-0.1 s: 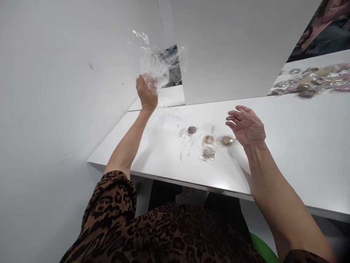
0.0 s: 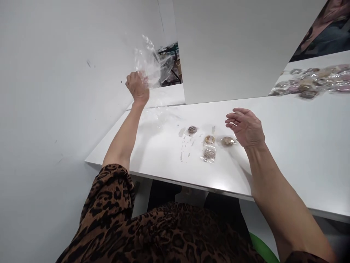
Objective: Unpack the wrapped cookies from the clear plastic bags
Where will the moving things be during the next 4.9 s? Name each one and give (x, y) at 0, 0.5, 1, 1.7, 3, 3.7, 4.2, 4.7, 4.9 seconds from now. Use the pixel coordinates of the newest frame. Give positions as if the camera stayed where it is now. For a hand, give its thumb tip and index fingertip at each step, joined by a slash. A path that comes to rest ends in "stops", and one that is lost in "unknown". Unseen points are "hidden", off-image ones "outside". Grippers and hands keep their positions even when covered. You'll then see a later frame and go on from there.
clear plastic bag: (150, 64) (149, 121) stops
wrapped dark brown cookie: (192, 130) (194, 129) (192, 130) (191, 126) (208, 154) (219, 148) (260, 140) hidden hidden
wrapped light brown cookie: (209, 153) (209, 153) (209, 153) (209, 153) (214, 161) (219, 158) (256, 147) hidden hidden
wrapped golden cookie: (228, 141) (227, 139) (227, 142) (207, 144) hidden hidden hidden hidden hidden
left hand: (152, 86)/(142, 75) (194, 128)/(194, 119) (193, 134)/(190, 123) (193, 129)/(192, 128) (213, 161)/(218, 151) (217, 146)/(224, 142) (218, 144)/(221, 134) (212, 137)/(216, 130) (211, 136)/(214, 132)
right hand: (235, 112)/(234, 112) (220, 139)/(224, 133) (220, 142)/(231, 139) (200, 142)/(211, 138) unknown

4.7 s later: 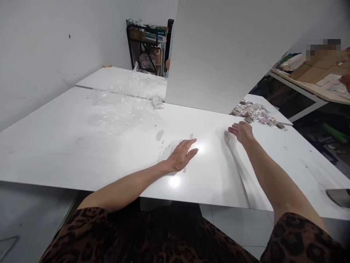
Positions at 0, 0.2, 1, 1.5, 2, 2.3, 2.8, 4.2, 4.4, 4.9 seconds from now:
clear plastic bag: (157, 102) (157, 102) (156, 104) (175, 118) (184, 134) (184, 137) (189, 145) (194, 144) (203, 157) (199, 157)
left hand: (198, 149)/(197, 140) (195, 147)/(195, 141) (130, 116)/(104, 106) (154, 118)/(159, 112) (185, 135)/(179, 125) (183, 130)/(176, 126) unknown
right hand: (233, 124)/(239, 120) (213, 131)/(216, 127) (156, 112)/(158, 106) (189, 126)/(189, 124) (195, 130)/(194, 130) (183, 141)/(185, 136) (194, 137)/(195, 135) (205, 130)/(209, 130) (209, 130)/(211, 129) (197, 139)/(202, 141)

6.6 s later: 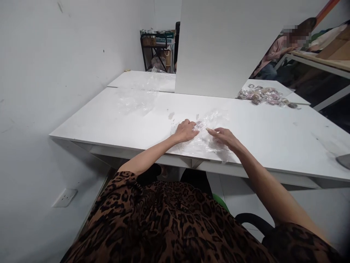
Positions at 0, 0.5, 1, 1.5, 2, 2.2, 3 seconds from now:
clear plastic bag: (206, 136) (201, 135) (199, 131) (215, 137) (223, 146) (223, 146) (228, 144)
left hand: (198, 131)/(195, 125) (187, 124)/(186, 118) (193, 129)/(188, 122) (195, 133)/(196, 125) (197, 141)/(192, 130) (187, 137)/(187, 126) (194, 135)/(193, 131)
right hand: (207, 130)/(212, 134) (210, 121)/(215, 125) (217, 109)/(219, 114) (243, 113)/(241, 115) (259, 121)/(255, 122) (265, 125)/(263, 125) (282, 133)/(279, 134)

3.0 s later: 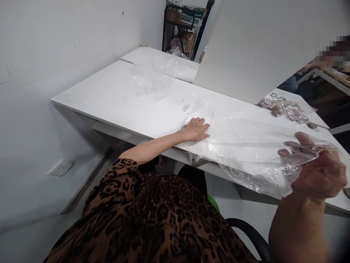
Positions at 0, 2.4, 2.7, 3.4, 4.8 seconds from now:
clear plastic bag: (246, 152) hidden (245, 79) (119, 89) (124, 90)
wrapped pink cookie: hidden (209, 128) (209, 128) (207, 126) (191, 123)
left hand: (208, 134)/(206, 129) (215, 104)/(214, 89) (232, 97)/(237, 87) (119, 95)/(120, 96) (121, 96)/(122, 97)

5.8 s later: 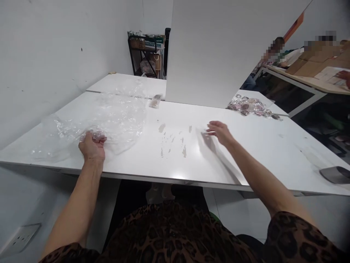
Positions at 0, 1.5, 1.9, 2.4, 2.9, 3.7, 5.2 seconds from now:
clear plastic bag: (93, 128) hidden (126, 92) (119, 85) stops
clear plastic bag: (155, 102) (155, 102) (155, 102) (157, 99) (163, 107) (177, 128) (189, 137)
right hand: (205, 124)/(210, 123) (167, 138)/(168, 137) (166, 142)/(164, 142) (167, 142)/(165, 143) (171, 132)/(170, 132) (179, 125)/(183, 119) (208, 115)/(206, 120)

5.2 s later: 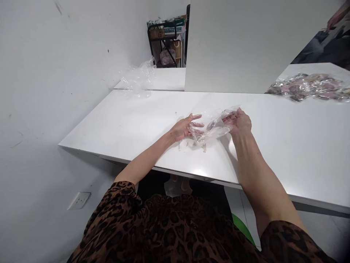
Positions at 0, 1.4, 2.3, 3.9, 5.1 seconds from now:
clear plastic bag: (211, 129) (198, 125) (195, 134) (195, 126) hidden
left hand: (194, 112)/(202, 117) (186, 104)/(195, 105) (188, 108)/(191, 116) (205, 75)/(199, 84) unknown
right hand: (237, 102)/(234, 109) (194, 124)/(202, 105) (206, 115)/(209, 107) unknown

